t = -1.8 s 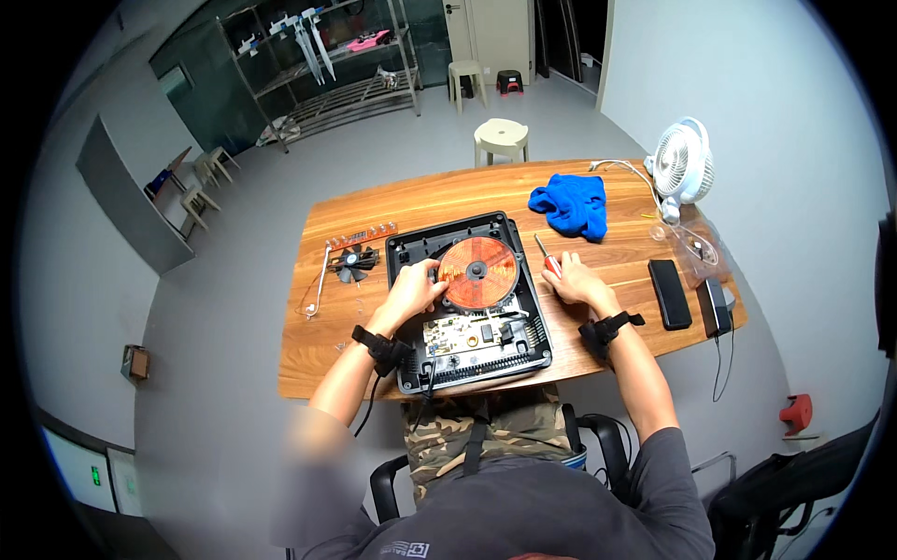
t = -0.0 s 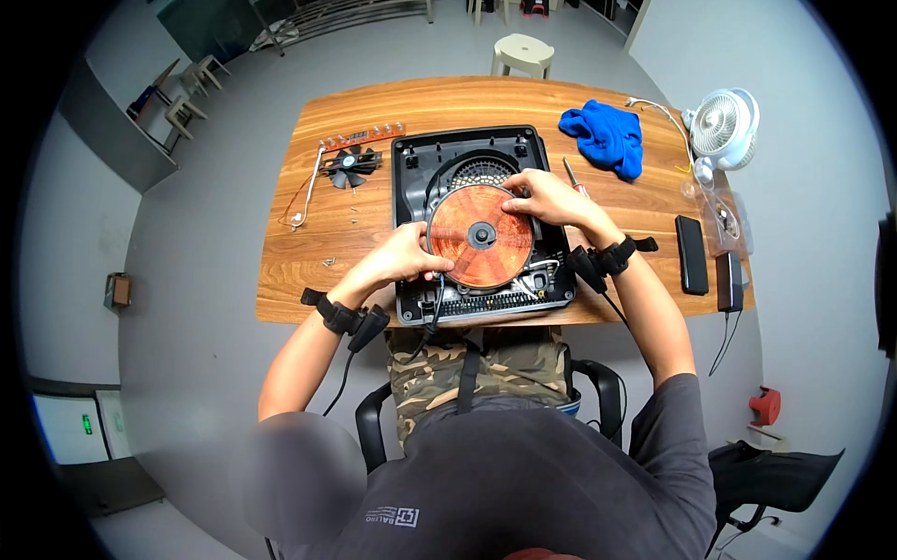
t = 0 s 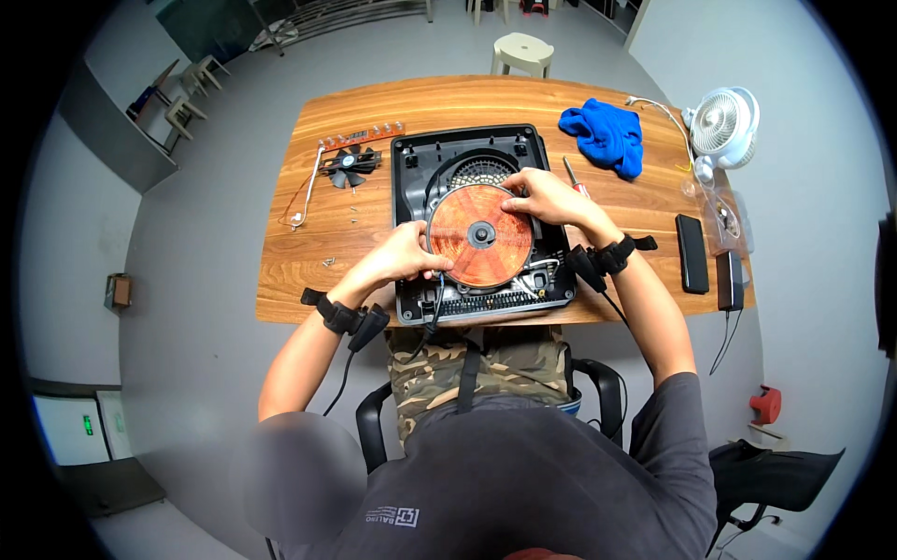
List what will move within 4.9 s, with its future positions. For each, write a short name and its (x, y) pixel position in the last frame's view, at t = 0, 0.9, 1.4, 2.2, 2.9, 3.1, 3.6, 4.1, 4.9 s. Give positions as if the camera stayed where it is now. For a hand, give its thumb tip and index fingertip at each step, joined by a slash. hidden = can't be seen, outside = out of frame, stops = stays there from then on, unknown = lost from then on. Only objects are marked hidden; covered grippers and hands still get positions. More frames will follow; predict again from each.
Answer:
small silver screw: (353, 221) (353, 221) (353, 221) (353, 221) (353, 221) (353, 221) (356, 221) (369, 211) (434, 212)
left hand: (456, 264)/(442, 250) (449, 265)/(426, 255) (446, 266)/(426, 256) (448, 267)/(426, 256) (393, 219)/(389, 213) (348, 224)/(345, 216) (355, 221)/(352, 213) (365, 213)/(366, 208) (428, 211)/(426, 204)
right hand: (503, 208)/(502, 193) (523, 208)/(515, 196) (520, 207)/(514, 196) (522, 210)/(517, 201) (528, 208)/(523, 199) (528, 208)/(522, 199) (527, 207)/(524, 199) (525, 208)/(519, 195) (574, 217)/(588, 186)

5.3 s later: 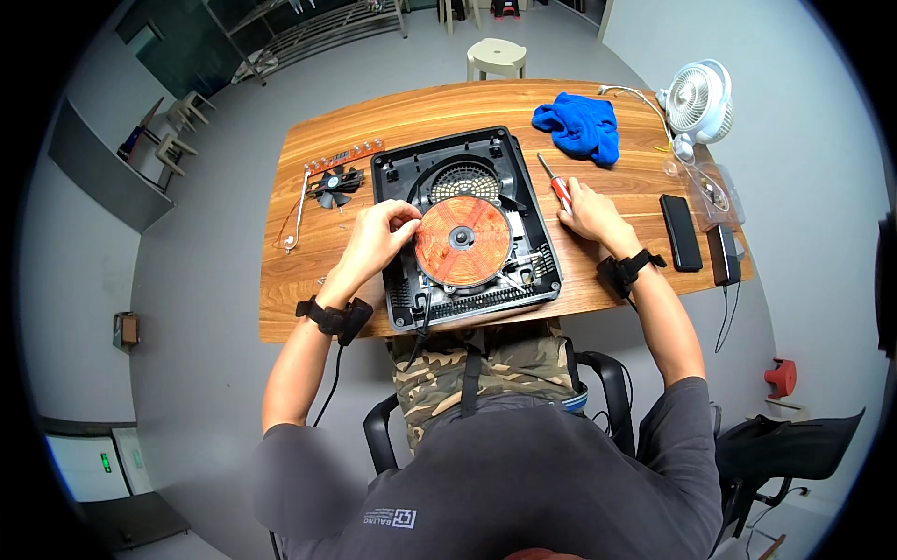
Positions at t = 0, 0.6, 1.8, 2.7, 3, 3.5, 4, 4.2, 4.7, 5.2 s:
red and white screwdriver: (558, 185) (557, 179) (488, 205) (496, 205) (499, 190) (540, 157) (539, 160) (536, 156) (512, 185) (450, 252)
small silver screw: (421, 220) (426, 224) (422, 213) (428, 225) (430, 221) (494, 182) (486, 199) (483, 207) (472, 230) (428, 283)
left hand: (417, 224)/(416, 218) (422, 226)/(422, 221) (419, 217)/(423, 210) (427, 233)/(429, 222) (440, 243)/(441, 206) (466, 286)/(481, 233) (471, 287)/(492, 238) (471, 286)/(491, 237) (469, 267)/(486, 238) (470, 264)/(474, 238)
right hand: (561, 211)/(570, 185) (564, 198)/(574, 185) (515, 217)/(502, 194) (521, 217)/(510, 191) (522, 188)/(515, 172) (543, 158)/(550, 143) (529, 173)/(539, 152) (521, 174)/(534, 152) (513, 194)/(515, 171) (464, 275)/(454, 239)

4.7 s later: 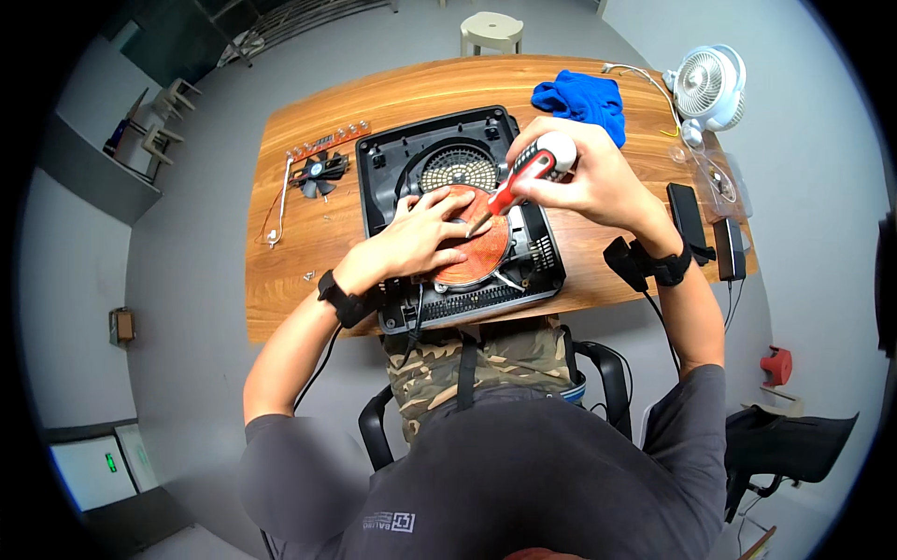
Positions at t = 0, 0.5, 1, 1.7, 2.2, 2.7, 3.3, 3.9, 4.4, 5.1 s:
red and white screwdriver: (513, 185) (455, 259) (441, 268) (433, 285) hidden hidden hidden hidden hidden hidden
small silver screw: (467, 237) (427, 295) hidden hidden hidden hidden hidden hidden hidden hidden
left hand: (463, 260)/(482, 228) (464, 256)/(469, 227) (459, 263)/(482, 212) (456, 255)/(477, 208) (436, 253)/(451, 219) (435, 253)/(454, 219) (437, 243)/(451, 218) (432, 244)/(444, 210) (433, 244)/(449, 218) (434, 243)/(450, 217)
right hand: (514, 191)/(516, 163) (457, 283)/(446, 243) (441, 295)/(430, 257) (432, 305)/(430, 274) (414, 294)/(431, 258) (416, 290)/(440, 257) (406, 291)/(417, 261) (417, 276)/(425, 249) (427, 281)/(424, 256) (441, 280)/(430, 262)

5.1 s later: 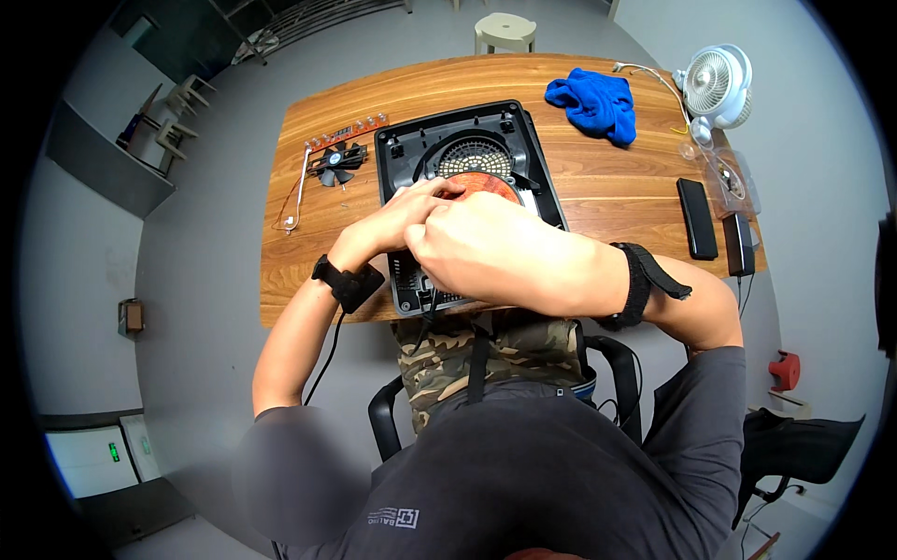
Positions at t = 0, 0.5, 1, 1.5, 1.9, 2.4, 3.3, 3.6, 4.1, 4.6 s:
red and white screwdriver: hidden hidden hidden hidden hidden hidden hidden (451, 187) (480, 149) (487, 145)
small silver screw: (343, 206) (343, 206) (343, 206) (343, 206) (343, 206) (349, 202) (357, 196) (364, 177) (420, 171) (431, 170)
left hand: (450, 229)/(467, 204) (451, 233)/(468, 212) (452, 230)/(467, 208) (454, 232)/(471, 212) (449, 236)/(472, 201) (342, 197)/(348, 183) (352, 197)/(356, 193) (361, 177)/(360, 176) (410, 168)/(416, 162) (416, 171)/(424, 170)
right hand: (459, 259)/(448, 242) (446, 259)/(433, 244) (447, 261)/(445, 241) (455, 266)/(442, 245) (446, 272)/(445, 245) (445, 273)/(443, 248) (448, 264)/(454, 243) (463, 187)/(478, 159) (493, 143)/(496, 124) (504, 143)/(507, 124)

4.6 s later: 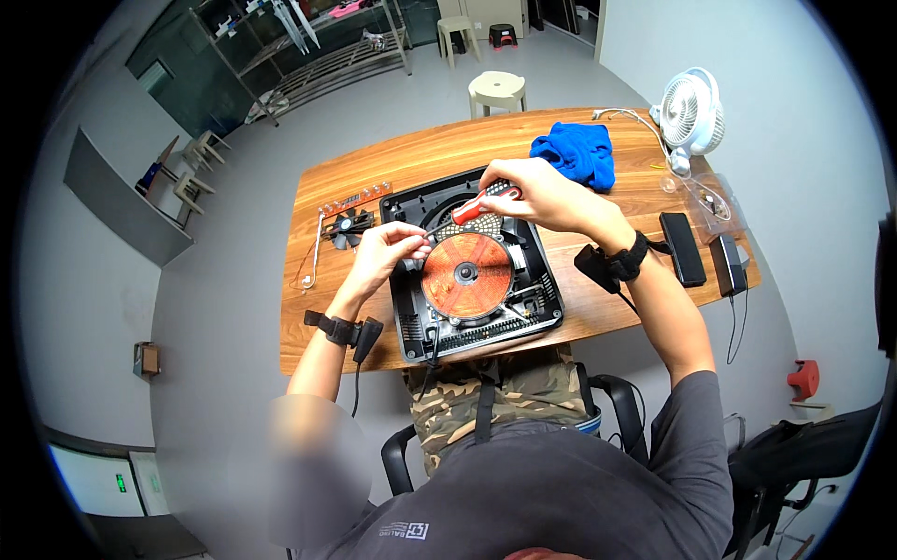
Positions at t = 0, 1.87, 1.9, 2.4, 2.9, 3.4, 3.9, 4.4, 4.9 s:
red and white screwdriver: (471, 210) (513, 200) (511, 201) (506, 198) (502, 196) (505, 202) (500, 213) stops
left hand: (416, 235)/(423, 233) (481, 300)/(499, 265) stops
right hand: (484, 207)/(487, 190) (505, 206)/(508, 180) (503, 206)/(507, 180) (500, 205)/(499, 181) (497, 202)/(497, 179) (496, 188)/(505, 175) (486, 197)/(497, 179) (475, 197)/(489, 175) (493, 195)/(489, 172)

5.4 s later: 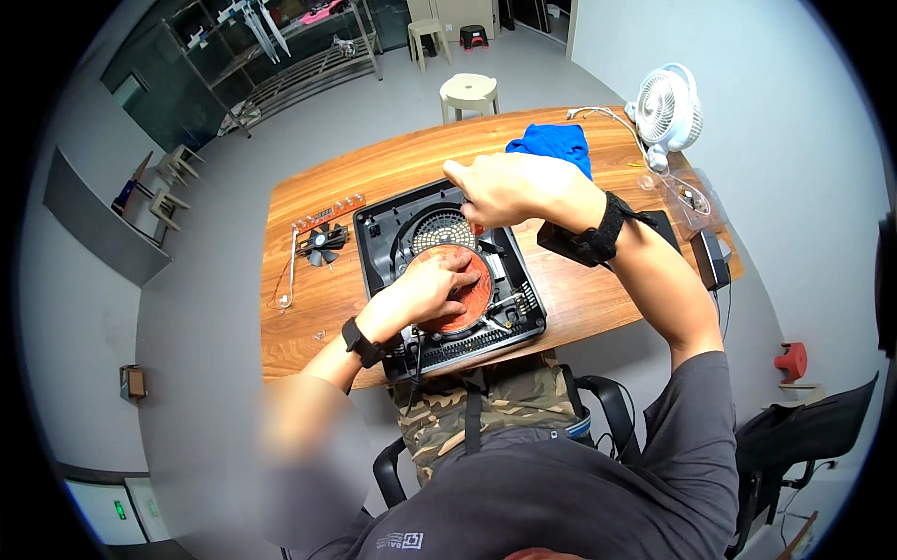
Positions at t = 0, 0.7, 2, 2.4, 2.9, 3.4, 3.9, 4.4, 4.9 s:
red and white screwdriver: (476, 227) (477, 223) (476, 223) (478, 221) (477, 224) (477, 222) (474, 227) (478, 220) (452, 208)
left hand: (460, 311)/(477, 276) (461, 310)/(478, 275) (460, 310)/(476, 275) (458, 308)/(476, 274) (459, 308)/(476, 274) (457, 307)/(475, 273) (459, 309)/(476, 274) (462, 301)/(477, 269) (456, 239)/(452, 221)
right hand: (462, 203)/(472, 183) (446, 199)/(467, 191) (452, 197)/(475, 186) (461, 199)/(476, 188) (467, 218)/(476, 195) (461, 211)/(486, 194) (460, 219)/(475, 199) (467, 211)/(484, 195) (463, 220)/(484, 205)

